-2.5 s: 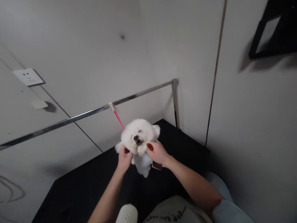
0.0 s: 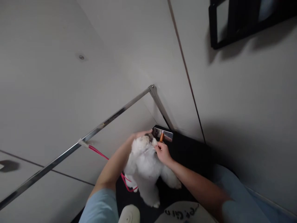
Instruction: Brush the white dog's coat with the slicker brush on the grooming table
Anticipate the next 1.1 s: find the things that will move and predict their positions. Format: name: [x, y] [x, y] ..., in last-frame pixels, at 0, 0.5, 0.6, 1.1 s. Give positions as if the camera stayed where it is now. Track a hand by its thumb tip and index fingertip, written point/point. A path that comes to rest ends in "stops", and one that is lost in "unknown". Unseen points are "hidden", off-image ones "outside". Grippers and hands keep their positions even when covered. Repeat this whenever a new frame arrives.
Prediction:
slicker brush with orange handle: [162, 136] [153, 162] [151, 168] [153, 173]
fluffy white dog: [147, 166] [143, 170] [142, 171] [142, 182]
left hand: [152, 130]/[150, 139] [160, 141]/[154, 145] [161, 140]/[154, 145] [157, 143]/[152, 150]

